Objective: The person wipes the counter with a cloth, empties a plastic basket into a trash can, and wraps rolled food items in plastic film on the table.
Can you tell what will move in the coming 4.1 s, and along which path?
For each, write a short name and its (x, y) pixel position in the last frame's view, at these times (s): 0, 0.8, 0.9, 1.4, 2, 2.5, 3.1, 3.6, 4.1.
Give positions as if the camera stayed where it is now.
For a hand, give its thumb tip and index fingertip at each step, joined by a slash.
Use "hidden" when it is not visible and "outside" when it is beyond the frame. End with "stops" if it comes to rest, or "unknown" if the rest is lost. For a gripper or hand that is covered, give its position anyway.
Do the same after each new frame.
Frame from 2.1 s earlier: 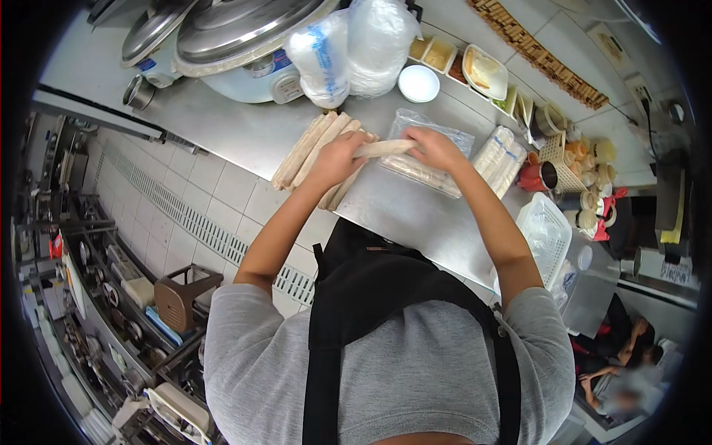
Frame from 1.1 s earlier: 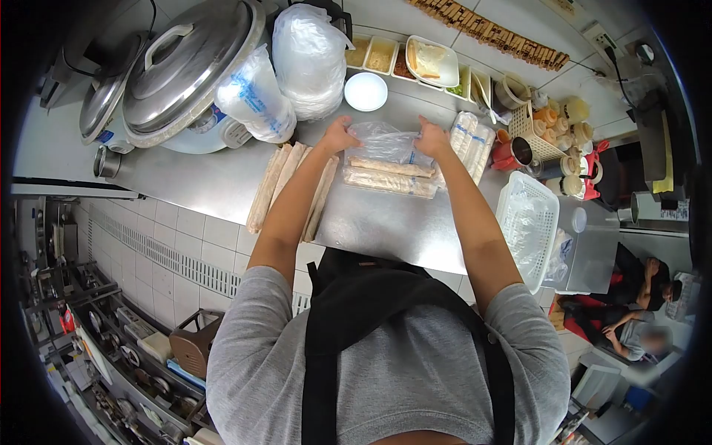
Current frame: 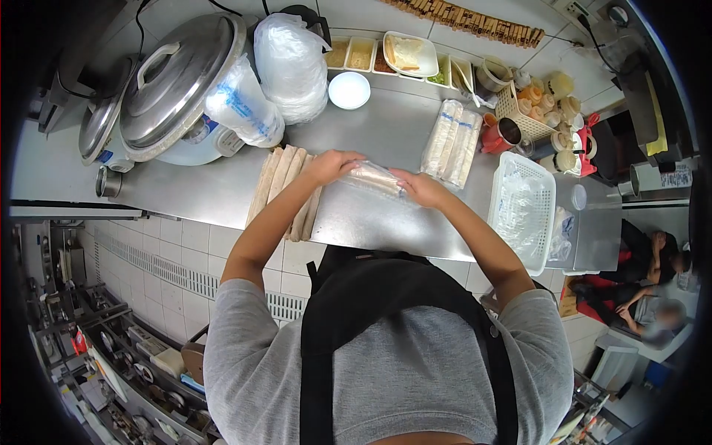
clear plastic wrap with food rolls: (375, 178) (380, 185) (380, 186) (377, 189) (380, 191) (503, 205) (530, 220) (538, 205) (538, 196)
left hand: (358, 168)/(360, 161) (394, 200)/(395, 180) (393, 204)/(393, 184) (373, 170)/(371, 155) (358, 194)/(372, 173) (484, 191)/(503, 184) (530, 205)/(530, 207) (514, 215)/(516, 197) (521, 198)/(520, 188)
right hand: (401, 187)/(391, 170) (404, 175)/(402, 175) (403, 173)/(403, 173) (402, 190)/(401, 186) (398, 214)/(399, 192) (503, 241)/(517, 227) (518, 242)/(527, 240) (520, 219)/(525, 211) (524, 206)/(529, 199)

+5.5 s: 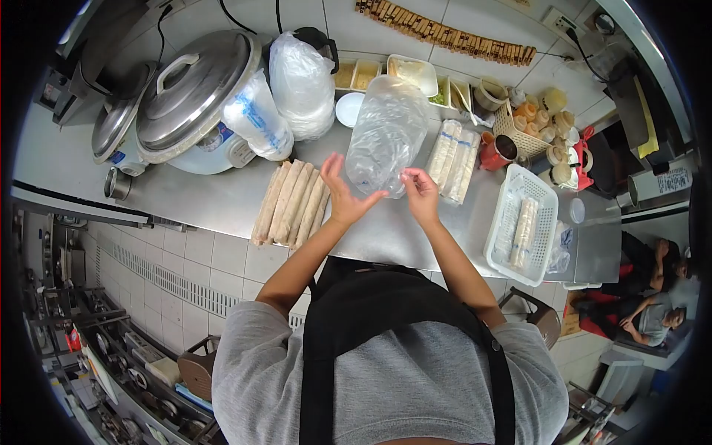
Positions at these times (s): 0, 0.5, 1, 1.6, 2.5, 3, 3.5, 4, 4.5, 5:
clear plastic bag with blue print: (387, 136) (373, 166) (374, 169) (371, 180) (377, 199) (367, 196) (364, 194) (359, 196) (357, 177) (357, 187)
left hand: (387, 195)/(344, 159) (341, 194)/(339, 184) (401, 230)/(414, 222) (310, 221)/(309, 221) (330, 219)/(319, 215) (315, 240)/(310, 232) (319, 249)/(316, 242) (364, 252)/(363, 238) (308, 179)/(306, 168) (304, 194)/(303, 188)
right hand: (403, 177)/(403, 170) (443, 198)/(442, 198) (420, 154)/(422, 136) (435, 131)/(437, 127) (385, 121)/(399, 138) (403, 97)/(401, 105) (416, 110)/(414, 110) (414, 155)/(416, 148) (455, 125)/(425, 125) (426, 126)/(422, 129)

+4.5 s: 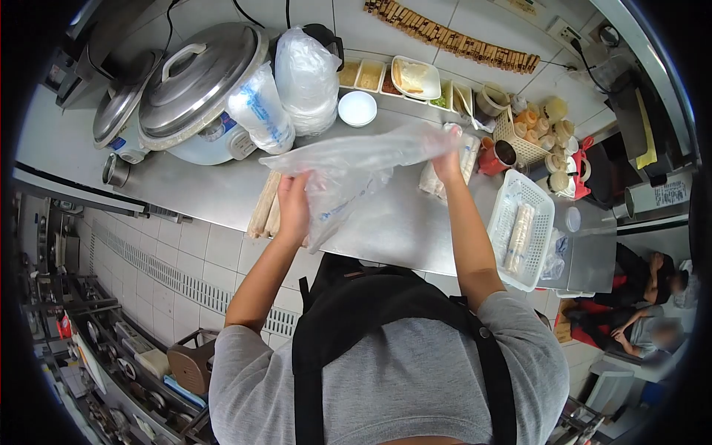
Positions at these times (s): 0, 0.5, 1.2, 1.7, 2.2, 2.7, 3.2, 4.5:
clear plastic bag with blue print: (358, 172) (357, 182) (332, 187) (379, 164) (393, 162) (387, 200) stops
left hand: (309, 172)/(307, 162) (303, 188)/(302, 182) (284, 195)/(288, 186) (340, 206)/(326, 190) (368, 203)/(370, 198) (353, 222)/(343, 215) (377, 146)/(371, 149) (337, 225)/(332, 211)
right hand: (456, 127)/(426, 126) (428, 127)/(423, 130) (388, 155)/(381, 163) (449, 116)/(459, 116) (404, 220)/(404, 215) (415, 253)/(417, 246) (347, 240)/(345, 236) (400, 254)/(403, 249)

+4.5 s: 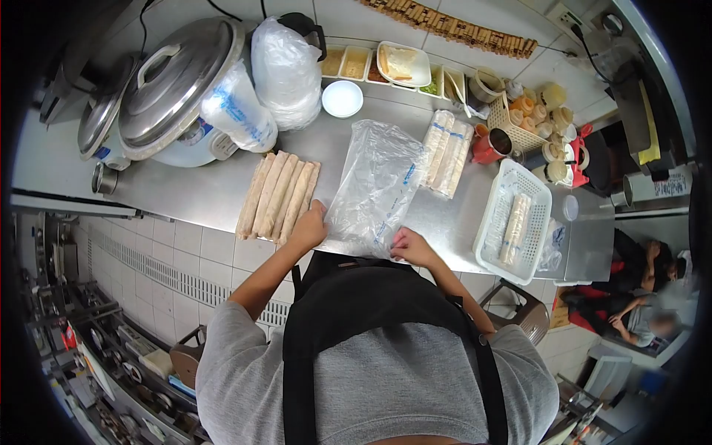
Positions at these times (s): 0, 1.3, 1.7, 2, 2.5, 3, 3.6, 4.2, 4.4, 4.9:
clear plastic bag with blue print: (376, 189) (366, 190) (354, 197) (354, 197) (354, 197) (354, 197) (364, 189) (364, 186) stops
pale rolled flatbread: (283, 196) (283, 196) (283, 196) (278, 196) (282, 196) (356, 240) (352, 238) (353, 224) (355, 224) (352, 219)
left hand: (325, 223)/(319, 209) (337, 232)/(331, 231) (282, 223)/(269, 210) (279, 231)/(264, 211) (273, 228)/(264, 207) (327, 243)/(333, 231) (326, 241)/(329, 231) (327, 210)/(328, 203) (330, 210)/(329, 204) (328, 226)/(330, 211)
right hand: (392, 250)/(395, 244) (385, 250)/(392, 242) (319, 191)/(314, 183) (287, 175)/(269, 172) (297, 181)/(291, 181) (380, 251)/(378, 238) (379, 249)/(378, 242) (387, 233)/(388, 225) (381, 250)/(377, 241) (385, 234)/(384, 221)

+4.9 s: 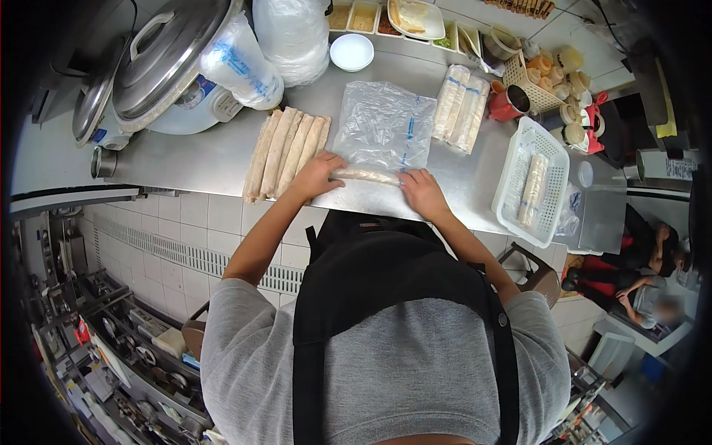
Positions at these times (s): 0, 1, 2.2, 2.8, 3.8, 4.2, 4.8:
clear plastic bag with blue print: (382, 135) (378, 124) (378, 124) (382, 128) (373, 120) stops
pale rolled flatbread: (367, 175) (340, 158) (340, 158) (376, 159) hidden hidden hidden
pale rolled flatbread: (277, 151) (275, 153) (375, 149) (378, 150) hidden hidden hidden
pale rolled flatbread: (261, 154) (261, 154) (261, 154) (261, 154) (262, 149) (266, 153) (380, 116)
left hand: (342, 182)/(343, 166) (280, 182)/(264, 164) (347, 150)/(350, 140) (357, 162)/(358, 144) (259, 172)/(244, 158) (259, 185)/(249, 168) (355, 116)/(361, 107)
right hand: (403, 189)/(401, 175) (285, 131)/(270, 127) (402, 158)/(401, 149) (399, 171)/(401, 152) (276, 135)/(264, 132) (275, 136)/(273, 138) (408, 121)/(402, 111)

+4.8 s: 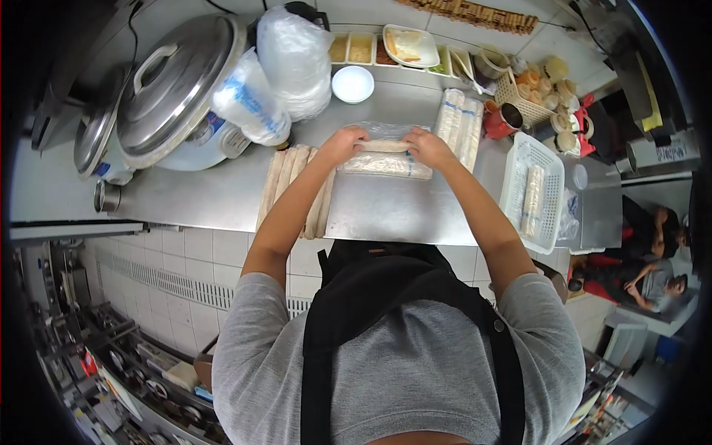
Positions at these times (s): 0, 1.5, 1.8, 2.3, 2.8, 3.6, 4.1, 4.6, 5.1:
clear plastic bag with blue print: (386, 157) (386, 163) (388, 167) (383, 159) (481, 172) (526, 188) (530, 183) (527, 184) (523, 189)
left hand: (362, 148)/(367, 139) (359, 167)/(367, 152) (364, 178)/(369, 160) (366, 165)/(369, 151) (477, 133)/(480, 135) (528, 199)/(521, 175) (530, 211)/(536, 186) (529, 208)/(532, 177) (530, 208)/(519, 181)
right hand: (412, 149)/(406, 140) (415, 178)/(404, 164) (415, 183)/(403, 170) (401, 172)/(399, 157) (493, 196)/(493, 182) (527, 206)/(530, 205) (534, 205)/(540, 194) (531, 206)/(535, 193) (553, 209)/(564, 207)

